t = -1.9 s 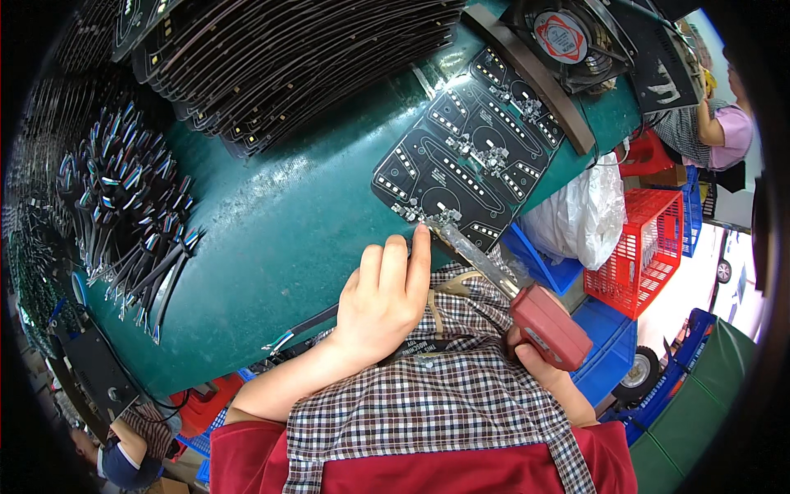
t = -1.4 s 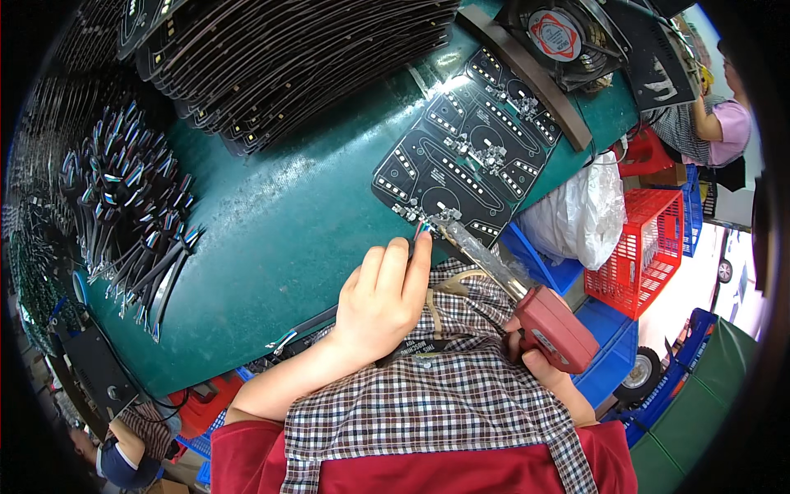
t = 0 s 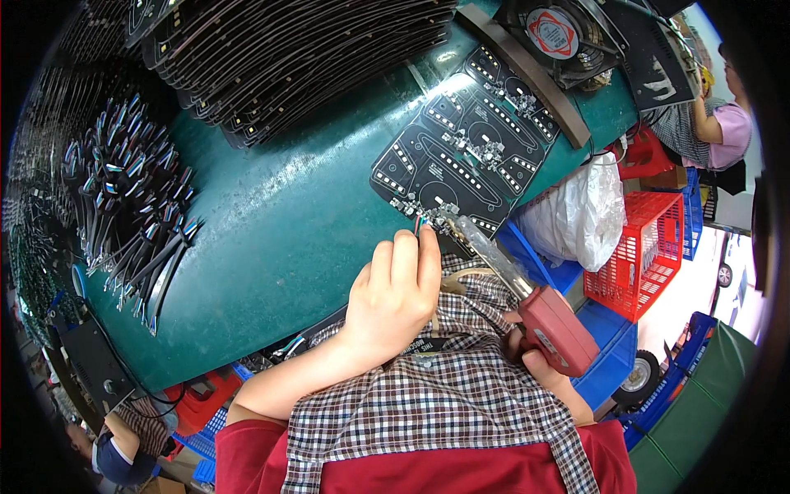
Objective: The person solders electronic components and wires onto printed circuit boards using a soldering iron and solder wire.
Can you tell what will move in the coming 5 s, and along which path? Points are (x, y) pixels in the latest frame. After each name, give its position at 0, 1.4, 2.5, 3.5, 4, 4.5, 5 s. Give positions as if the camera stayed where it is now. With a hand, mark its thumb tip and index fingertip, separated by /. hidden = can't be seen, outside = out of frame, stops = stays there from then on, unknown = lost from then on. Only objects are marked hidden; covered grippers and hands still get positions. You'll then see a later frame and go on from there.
red soldering gun: (541, 314) (567, 297) (576, 259) (557, 259) (565, 253) (556, 261) (562, 260)
short black cable with colored wire ends: hidden (356, 305) (377, 251) (383, 250) (387, 249) stops
left hand: (413, 265)/(419, 230) (417, 272)/(424, 229) (445, 211)/(459, 177) (447, 210)/(459, 169) (447, 213)/(461, 164) (454, 208)/(462, 166) (455, 208)/(462, 168)
right hand: (511, 358)/(524, 300) (548, 345)/(536, 291) (560, 304)/(562, 243) (536, 301)/(543, 250) (548, 299)/(549, 241) (531, 304)/(543, 248) (547, 303)/(546, 249)

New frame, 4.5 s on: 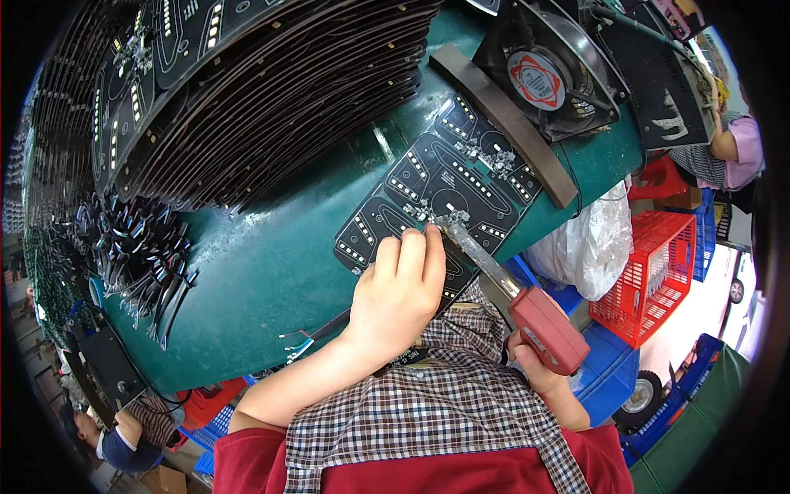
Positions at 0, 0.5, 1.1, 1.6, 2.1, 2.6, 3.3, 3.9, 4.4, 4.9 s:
red soldering gun: (533, 314) (538, 315) (542, 320) (536, 320) (554, 323) (579, 286) (590, 295) (595, 289) (587, 283) (580, 268)
short black cable with colored wire ends: (360, 301) (362, 300) (361, 300) (363, 300) (359, 298) (382, 288) (382, 288) (382, 288) hidden hidden
short black cable with colored wire ends: hidden hidden hidden hidden hidden (173, 314) (196, 320) (325, 270) (390, 232) (398, 242)
left hand: (420, 268)/(430, 228) (422, 267)/(430, 230) (418, 269)/(432, 230) (424, 267)/(440, 236) (417, 271)/(433, 231) (204, 289)/(193, 277) (213, 304)/(201, 291) (361, 246)/(385, 196) (444, 211)/(469, 176) (446, 219)/(460, 172)
right hand: (502, 353)/(523, 298) (513, 358)/(525, 300) (515, 360)/(528, 309) (511, 361)/(524, 309) (511, 366)/(518, 314) (558, 329)/(559, 290) (568, 333)/(573, 288) (570, 330)/(568, 283) (569, 324)/(561, 279) (560, 317)/(561, 262)

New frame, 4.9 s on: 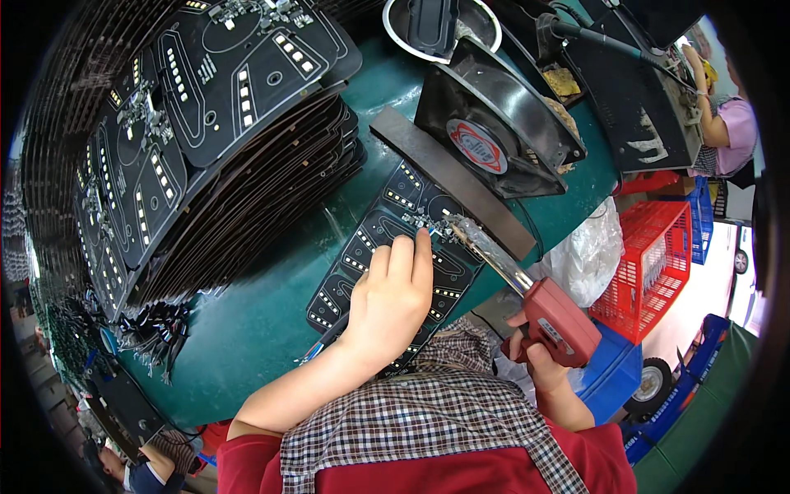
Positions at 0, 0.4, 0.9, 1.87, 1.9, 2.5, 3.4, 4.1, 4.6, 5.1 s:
red soldering gun: (547, 306) (540, 306) (535, 304) (539, 301) (544, 300) (533, 313) (524, 323) (527, 320) (545, 315) (536, 313)
left hand: (409, 273)/(418, 229) (412, 278)/(423, 233) (413, 276)/(423, 232) (410, 279)/(426, 236) (410, 279)/(426, 236) (413, 279)/(423, 237) (410, 281)/(425, 237) (414, 280)/(428, 239) stops
right hand: (524, 355)/(528, 299) (522, 351)/(523, 300) (521, 347)/(518, 305) (513, 352)/(521, 296) (516, 352)/(522, 295) (510, 354)/(517, 308) (495, 359)/(519, 307) (499, 360)/(517, 306) (530, 364)/(525, 309) (521, 355)/(506, 349)

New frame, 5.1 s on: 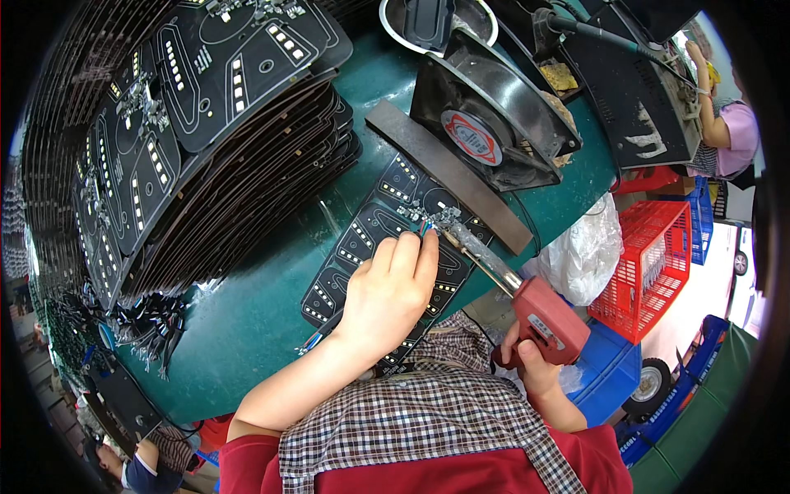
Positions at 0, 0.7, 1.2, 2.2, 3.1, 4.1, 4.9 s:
red soldering gun: (536, 304) (543, 310) (529, 302) (546, 221) (584, 191) (548, 205) (543, 214)
black LED circuit board panel: (394, 258) (394, 258) (394, 258) (399, 235) (279, 398) hidden hidden
black LED circuit board panel: (156, 115) (156, 115) (156, 115) (156, 115) (156, 115) (156, 115) (91, 316)
short black cable with colored wire ends: (360, 293) (361, 294) (361, 297) (383, 260) hidden hidden hidden
left hand: (416, 271)/(426, 233) (413, 274)/(429, 233) (409, 275)/(425, 229) (388, 312)/(407, 277) (268, 421)/(259, 413) (196, 260)/(109, 187) unknown
right hand: (521, 346)/(506, 341) (520, 360)/(523, 305) (508, 348)/(509, 303) (506, 228)/(569, 229) (542, 183)/(604, 183) (510, 215)/(570, 206) (510, 222)/(567, 215)

